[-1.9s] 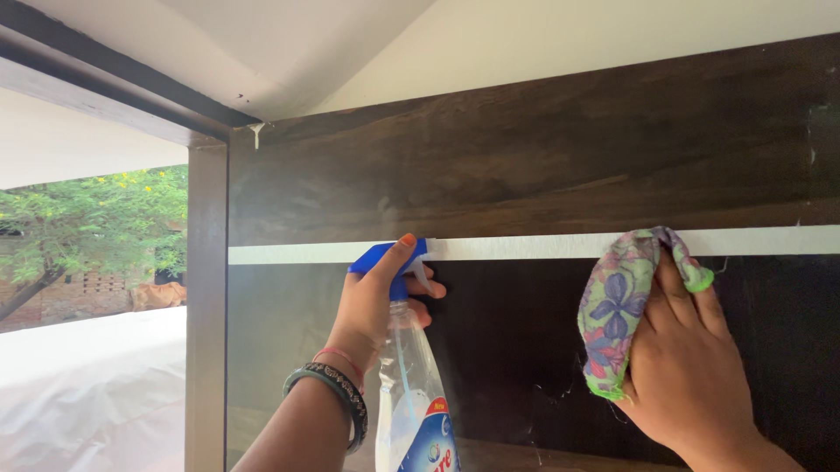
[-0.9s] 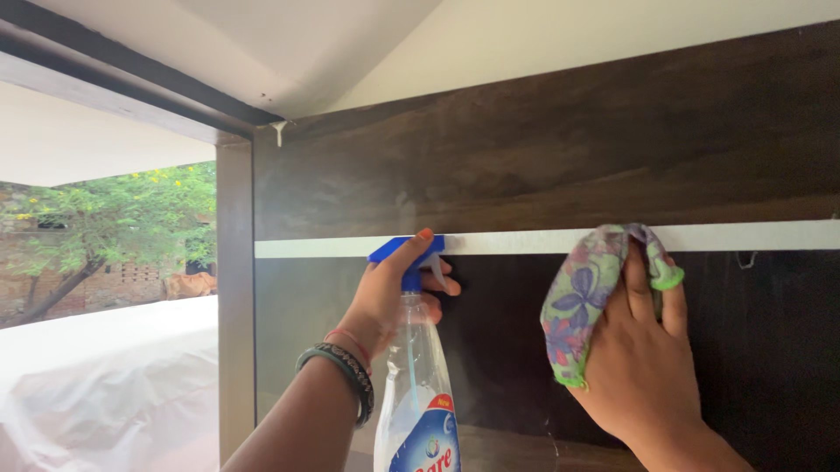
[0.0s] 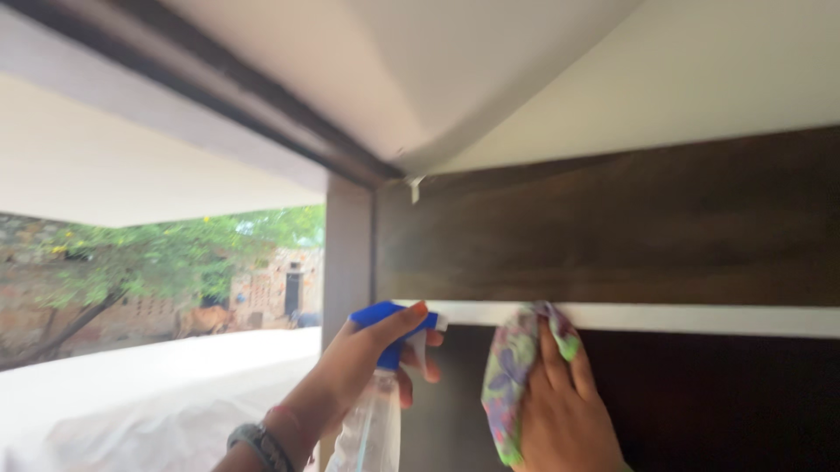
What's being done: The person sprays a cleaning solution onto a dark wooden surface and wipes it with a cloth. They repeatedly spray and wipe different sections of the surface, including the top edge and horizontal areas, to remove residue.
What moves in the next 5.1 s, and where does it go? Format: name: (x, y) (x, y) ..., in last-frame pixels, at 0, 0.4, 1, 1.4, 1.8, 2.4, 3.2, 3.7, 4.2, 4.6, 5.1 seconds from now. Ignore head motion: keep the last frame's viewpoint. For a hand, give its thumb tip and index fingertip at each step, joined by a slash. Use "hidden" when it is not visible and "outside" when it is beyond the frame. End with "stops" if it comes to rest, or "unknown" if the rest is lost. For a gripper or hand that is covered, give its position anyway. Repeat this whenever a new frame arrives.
clear spray bottle with blue trigger head: (374, 420) (322, 439) outside outside (657, 427) (736, 437) (741, 457) (743, 458) (740, 464) outside outside
floral cloth with green edging: (517, 367) (391, 422) outside outside outside outside outside outside outside outside outside
left hand: (419, 307)/(434, 339) (372, 328)/(383, 360) (504, 371)/(513, 414) (551, 353)/(560, 398) (703, 302)/(712, 337) (786, 310)/(778, 348) (797, 318)/(781, 358) (799, 317)/(786, 359) (799, 316)/(788, 357) (804, 319)/(785, 356) (801, 318)/(783, 338)
right hand: (498, 408)/(516, 341) (377, 451)/(397, 411) outside outside outside outside outside outside outside outside outside

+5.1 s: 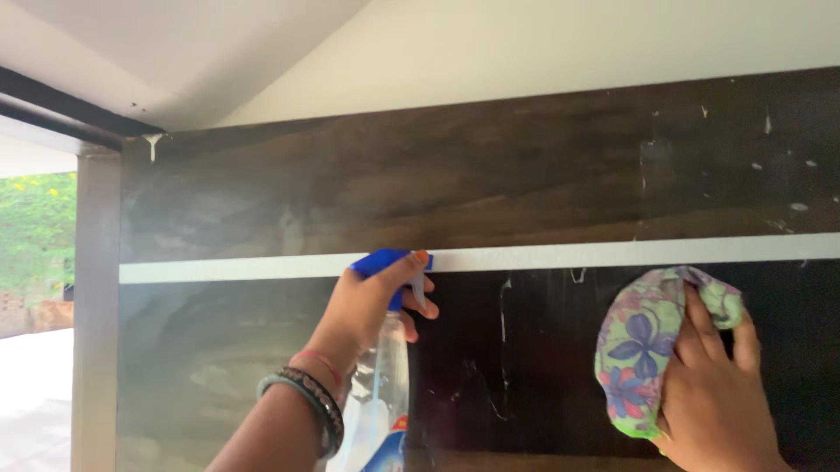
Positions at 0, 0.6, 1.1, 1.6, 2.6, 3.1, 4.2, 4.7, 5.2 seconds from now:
clear spray bottle with blue trigger head: (378, 383) (534, 408) (534, 405) (544, 410) (548, 450) (547, 454) outside outside outside
floral cloth with green edging: (648, 338) (655, 343) (735, 412) outside outside (687, 426) outside outside outside
left hand: (418, 255)/(427, 274) (562, 281)/(562, 309) (559, 275)/(561, 304) (568, 279)/(567, 317) (573, 290)/(570, 320) (573, 289)/(567, 320) (611, 445)/(604, 468) (619, 453)/outside (623, 460)/outside
right hand: (611, 401)/(631, 330) (619, 387)/(647, 327) (777, 458)/(781, 446) (823, 349)/outside (789, 416)/(804, 423) outside/(637, 409) outside outside outside

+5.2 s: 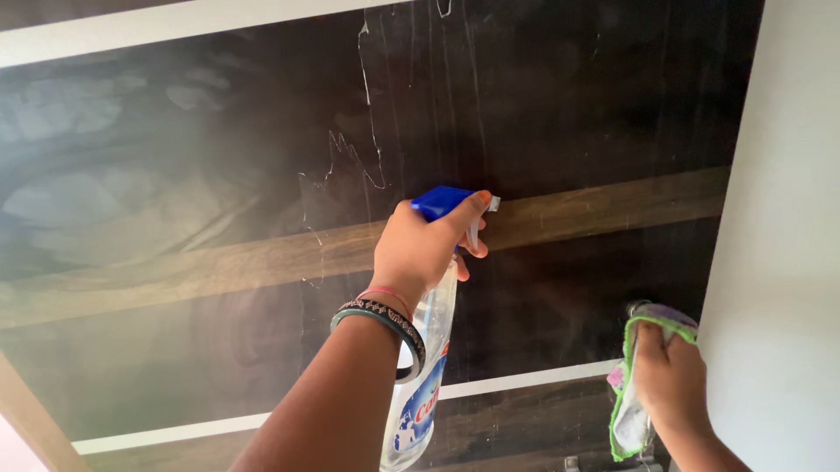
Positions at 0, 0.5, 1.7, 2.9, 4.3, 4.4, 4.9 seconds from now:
floral cloth with green edging: (639, 364) (638, 376) (504, 329) (606, 288) (631, 378) stops
right hand: (648, 322)/(633, 356) (657, 321)/(641, 348) (495, 338)/(494, 343) (598, 281)/(591, 289) (642, 321)/(631, 338) (649, 323)/(634, 341) (669, 330)/(640, 342)

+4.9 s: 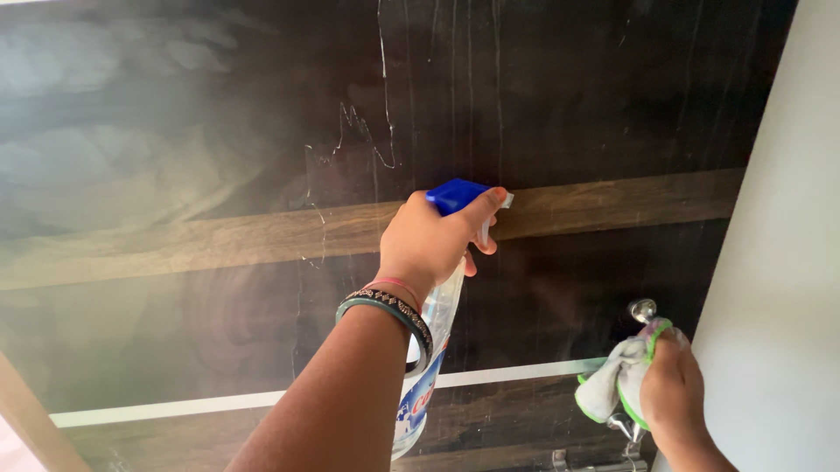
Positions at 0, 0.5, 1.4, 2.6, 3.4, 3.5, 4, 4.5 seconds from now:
floral cloth with green edging: (622, 375) (621, 371) (627, 381) (627, 426) (649, 349) (646, 339) (632, 342) (630, 339)
right hand: (668, 331)/(638, 341) (663, 339)/(645, 338) (635, 337)/(635, 332) (617, 430)/(619, 419) (658, 313)/(646, 325) (654, 313)/(650, 321) (646, 330)/(656, 318) (641, 329)/(642, 339)

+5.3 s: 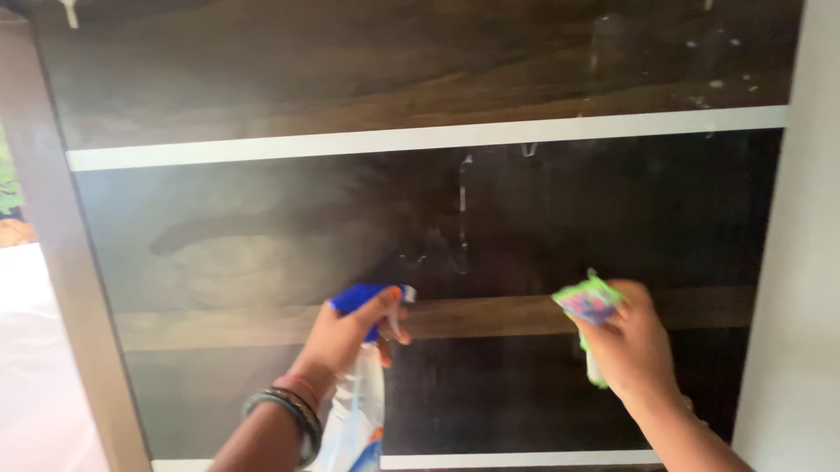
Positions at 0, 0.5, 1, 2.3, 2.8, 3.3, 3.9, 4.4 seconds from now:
clear spray bottle with blue trigger head: (358, 400) (238, 367) (243, 353) (237, 365) (238, 358) stops
floral cloth with green edging: (589, 312) (401, 353) (357, 406) (346, 444) (434, 256) (380, 252) (401, 248) (416, 209)
left hand: (392, 293)/(400, 310) (279, 257)/(293, 274) (278, 243)/(291, 266) (273, 245)/(287, 269) stops
right hand: (576, 312)/(597, 295) (411, 351)/(407, 353) (384, 380)/(382, 386) (368, 429)/(376, 431) (435, 211)/(433, 217) (359, 253)/(358, 232) (376, 276)/(364, 232) (387, 244)/(391, 187)

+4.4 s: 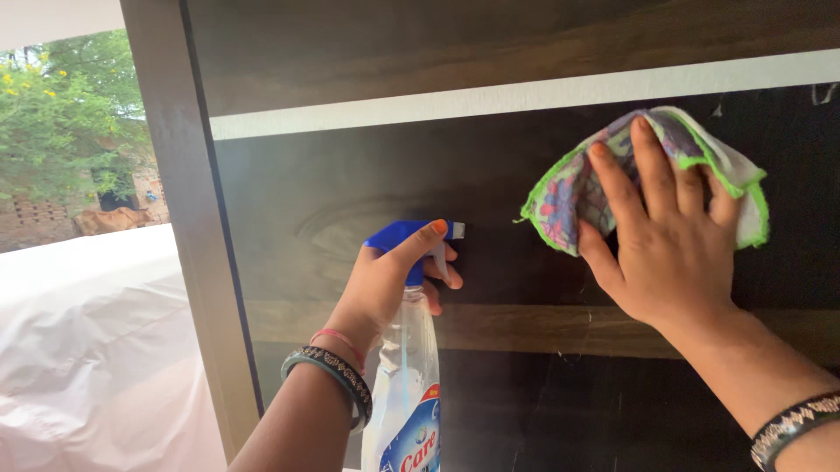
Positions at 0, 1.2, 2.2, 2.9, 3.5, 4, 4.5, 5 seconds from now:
clear spray bottle with blue trigger head: (408, 361) (408, 356) (346, 236) (347, 226) (325, 193) stops
floral cloth with green edging: (637, 177) (609, 104) (569, 238) outside outside outside (436, 226) (604, 54)
left hand: (438, 224)/(447, 255) (435, 221)/(445, 255) (369, 96)/(387, 140) (367, 93)/(385, 137) (337, 24)/(356, 72) (326, 18)/(350, 63) (328, 22)/(351, 73) (326, 23)/(349, 74)
right hand: (582, 225)/(601, 148) (541, 186)/(545, 100) (520, 258)/(509, 222) (532, 19)/outside (541, 46)/outside (497, 84)/outside (446, 284)/(401, 252) (563, 125)/(573, 35)

